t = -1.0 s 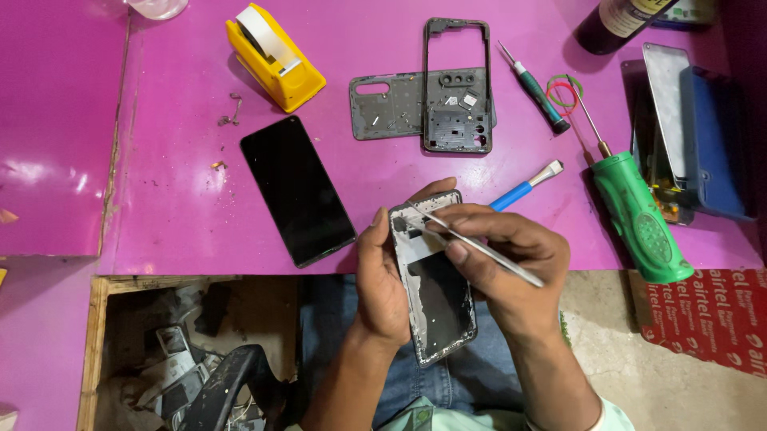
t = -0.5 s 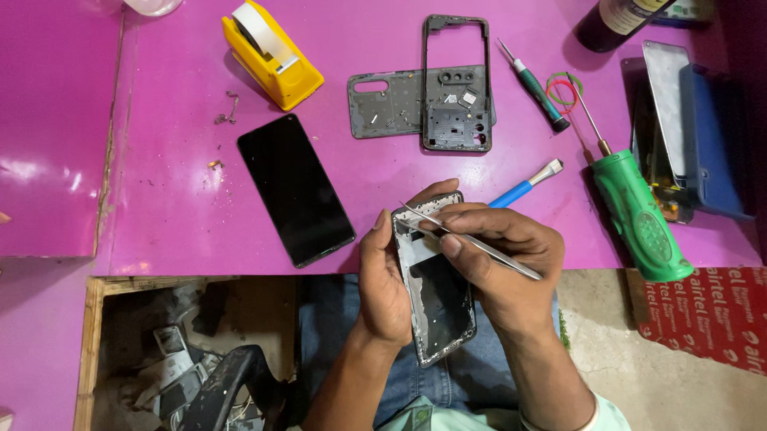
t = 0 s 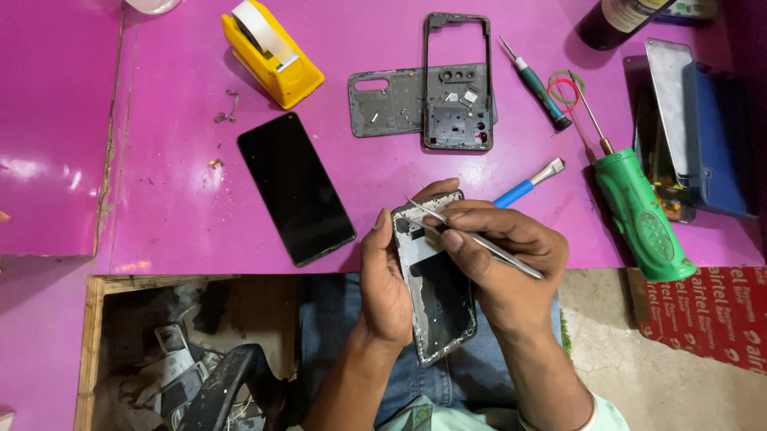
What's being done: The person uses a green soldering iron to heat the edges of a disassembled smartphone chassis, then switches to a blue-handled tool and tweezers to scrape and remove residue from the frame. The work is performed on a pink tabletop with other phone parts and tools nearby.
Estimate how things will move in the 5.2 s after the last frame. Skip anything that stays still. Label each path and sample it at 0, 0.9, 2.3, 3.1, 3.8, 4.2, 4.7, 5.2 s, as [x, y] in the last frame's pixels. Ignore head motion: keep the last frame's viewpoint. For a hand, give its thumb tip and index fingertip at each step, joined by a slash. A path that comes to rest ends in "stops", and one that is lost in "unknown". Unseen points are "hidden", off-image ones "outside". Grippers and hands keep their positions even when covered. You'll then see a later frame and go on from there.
smartphone chassis with silver and black inner plate: [434, 278] [431, 279] [428, 279] [435, 281] [425, 297] [421, 306] [375, 258] [381, 290]
curved metal tweezers: [478, 241] [509, 241] [483, 266] [475, 315] [515, 271] [516, 224] [529, 226] [498, 227]
left hand: [378, 209]/[452, 186] [369, 217]/[441, 189] [355, 236]/[423, 201] [357, 246]/[438, 209] [356, 207]/[450, 196] [386, 215]/[451, 200] [266, 277]/[334, 187] [315, 377]/[340, 233]
right hand: [454, 239]/[457, 221] [485, 227]/[486, 211] [449, 257]/[458, 227] [429, 283]/[437, 264] [476, 257]/[483, 235] [515, 253]/[507, 229] [491, 226]/[516, 207] [464, 220]/[493, 211]

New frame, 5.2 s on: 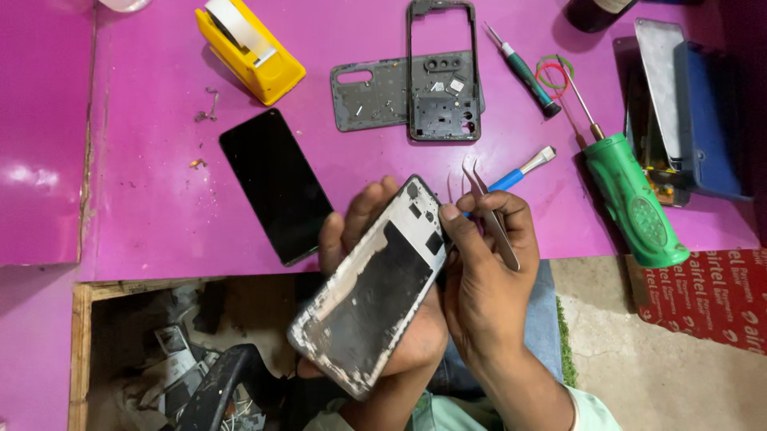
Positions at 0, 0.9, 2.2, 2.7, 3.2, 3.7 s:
smartphone chassis with silver and black inner plate: [373, 286] [352, 258] [369, 261] [370, 261] [370, 260] [382, 255]
curved metal tweezers: [490, 218] [470, 283] [468, 277] [471, 277] [459, 251] [473, 287]
left hand: [307, 377]/[327, 230] [389, 252]/[339, 187] [409, 254]/[370, 195] [405, 255]/[367, 182] [405, 258]/[368, 185] [419, 255]/[379, 176]
right hand: [456, 212]/[485, 202] [467, 298]/[470, 265] [462, 286]/[461, 259] [457, 271]/[458, 247] [457, 271]/[457, 245] [463, 284]/[463, 258]

